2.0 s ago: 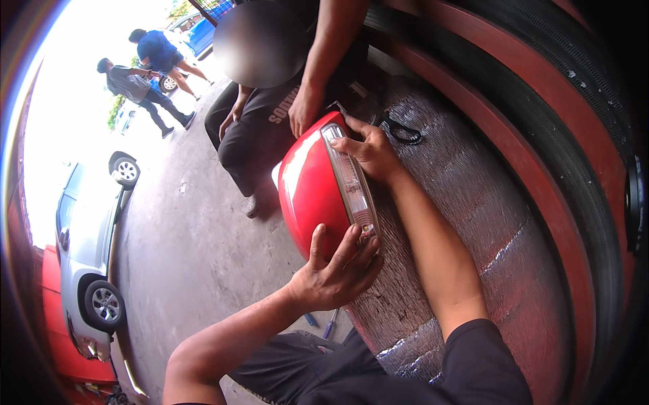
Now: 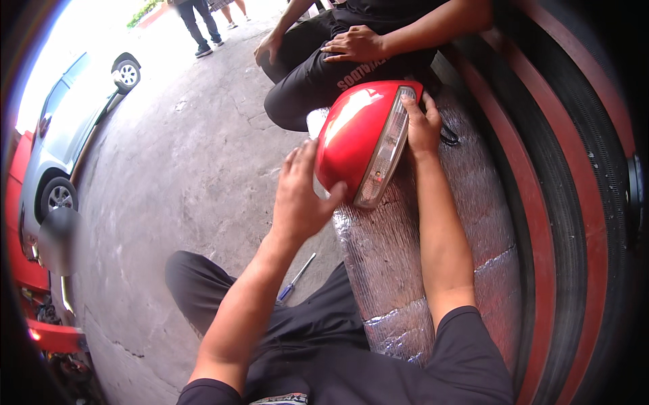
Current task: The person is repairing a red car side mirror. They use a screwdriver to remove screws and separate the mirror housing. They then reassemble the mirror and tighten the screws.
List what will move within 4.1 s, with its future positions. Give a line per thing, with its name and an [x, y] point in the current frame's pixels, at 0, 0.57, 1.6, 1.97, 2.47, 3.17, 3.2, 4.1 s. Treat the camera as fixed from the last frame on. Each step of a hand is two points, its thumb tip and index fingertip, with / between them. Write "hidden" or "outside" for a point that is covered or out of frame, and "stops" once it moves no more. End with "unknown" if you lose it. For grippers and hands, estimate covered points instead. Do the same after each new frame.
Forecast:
red car side mirror: [365, 140] [364, 136] [360, 152] [364, 150] [372, 152] [366, 140] [366, 141] [389, 136]
left hand: [340, 179]/[315, 136] [342, 198]/[358, 162] [384, 89]/[382, 83] [393, 89]/[383, 83] [399, 86]/[389, 82] [320, 126]/[314, 119] [315, 140]/[311, 135] [290, 228]/[291, 220]
right hand: [403, 94]/[410, 86] [385, 108]/[413, 91] [374, 113]/[410, 90] [376, 112]/[412, 90] [388, 110]/[409, 85] [390, 106]/[406, 85] [391, 105]/[408, 86] [413, 101]/[437, 82]

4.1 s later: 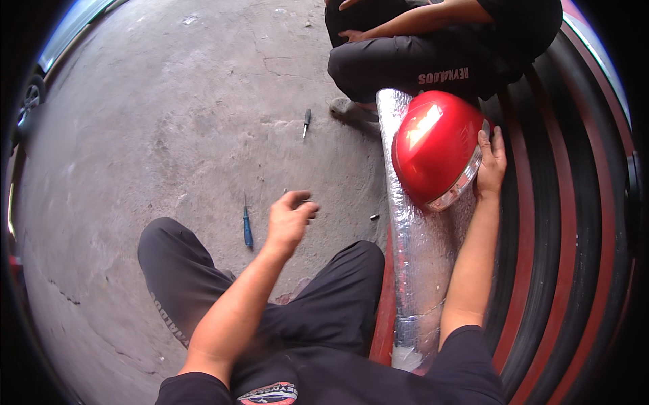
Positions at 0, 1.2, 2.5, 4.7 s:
flathead screwdriver with translucent purple-blue handle: hidden [290, 224] [385, 198] hidden
left hand: [317, 204]/[314, 194] [288, 230]/[283, 224] [374, 215]/[389, 192] [286, 214]/[287, 204]
right hand: [481, 136]/[496, 127] [432, 201]/[460, 141] [424, 191]/[449, 131] unknown

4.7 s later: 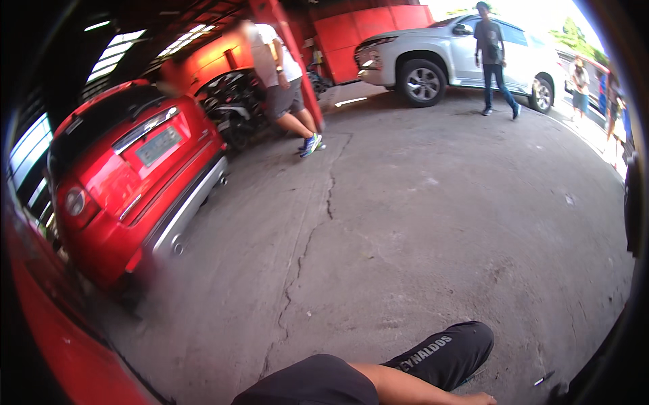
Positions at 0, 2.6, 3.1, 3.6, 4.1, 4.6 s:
flathead screwdriver with translucent purple-blue handle: hidden [390, 356] outside outside hidden hidden
left hand: outside [429, 351]/[431, 339] outside unknown

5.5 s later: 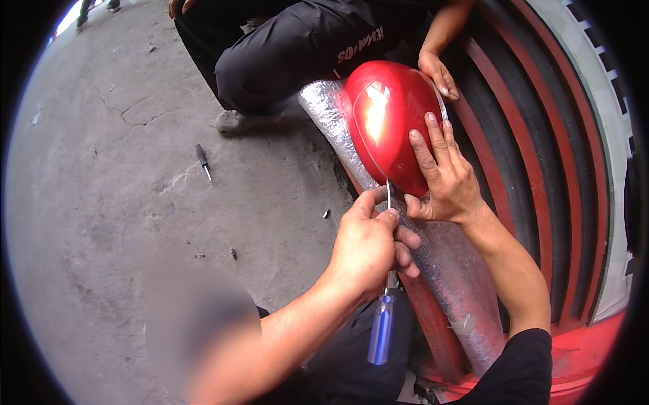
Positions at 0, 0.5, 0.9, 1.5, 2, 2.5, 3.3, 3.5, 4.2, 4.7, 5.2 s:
flathead screwdriver with translucent purple-blue handle: [388, 278] [359, 249] [360, 230] [354, 259] [334, 251] [333, 240] [372, 196] [373, 198] [367, 213] [357, 232] [352, 226]
left hand: [400, 215]/[408, 196] [388, 206]/[388, 187] [388, 196]/[392, 179] [388, 197]/[390, 201] [375, 186]/[375, 200] [376, 188]/[372, 193] [396, 183]/[390, 186] [397, 183]/[389, 186] [392, 182]/[386, 185] [394, 187]/[394, 193] [383, 179]/[383, 184]
right hand: [400, 198]/[413, 130] [400, 196]/[419, 128] [402, 194]/[422, 129] [403, 196]/[424, 129] [401, 194]/[421, 134] [399, 189]/[419, 134] [419, 186]/[446, 137] [416, 186]/[443, 137] [402, 182]/[429, 139] [399, 183]/[425, 143] [398, 198]/[450, 150]

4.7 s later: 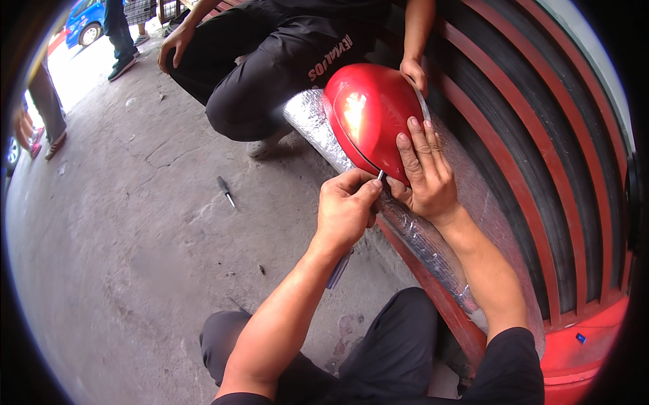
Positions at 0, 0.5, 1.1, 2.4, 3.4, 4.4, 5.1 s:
red car side mirror: [373, 119] [381, 119] [386, 112] [396, 112] [395, 110] [391, 109] [387, 106]
flathead screwdriver with translucent purple-blue handle: [355, 228] [349, 223] [348, 210] [417, 240] [415, 210] [417, 202] [403, 199]
left hand: [382, 180]/[385, 186] [371, 174]/[374, 180] [366, 167]/[367, 179] [411, 165]/[406, 184] [426, 206]/[401, 187] [430, 195]/[403, 173] [413, 198]/[395, 172]
right hand: [389, 176]/[400, 132] [391, 191]/[437, 134] [387, 180]/[403, 100] [381, 162]/[424, 113] [366, 173]/[416, 105] [370, 178]/[411, 107] [361, 170]/[413, 107]

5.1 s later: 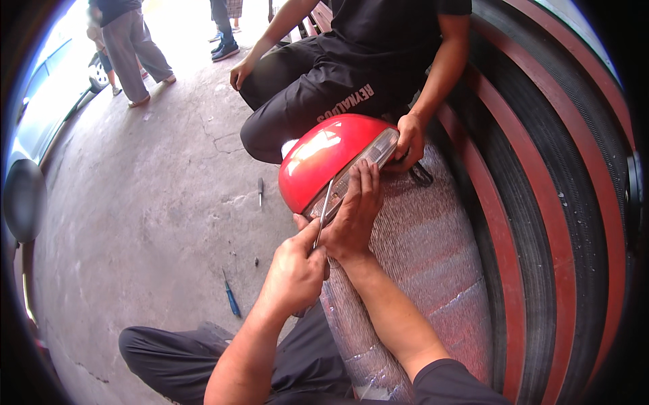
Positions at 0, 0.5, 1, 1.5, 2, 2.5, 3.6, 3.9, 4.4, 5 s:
red car side mirror: [335, 162] [334, 163] [335, 163] [335, 164] [334, 163] [337, 164] [336, 162] [337, 164] [339, 167] [383, 194]
flathead screwdriver with translucent purple-blue handle: [315, 246] [313, 248] [320, 247] [325, 246] [317, 256] [328, 259] [335, 254] [346, 254] [370, 258] [398, 273]
left hand: [319, 248]/[326, 223] [327, 242]/[328, 219] [333, 242]/[333, 225] [328, 257]/[330, 233] [321, 271]/[331, 248] [335, 261]/[343, 240] [338, 255]/[331, 233] [349, 257]/[350, 239] [375, 253]/[377, 244] [398, 269]/[398, 271]
right hand: [299, 211]/[358, 168] [299, 211]/[356, 168] [298, 212]/[358, 169] [299, 214]/[356, 170] [296, 214]/[356, 169] [299, 211]/[356, 168] [300, 221]/[348, 169] [308, 221]/[351, 170] [320, 218]/[351, 170] [422, 285]/[416, 261]

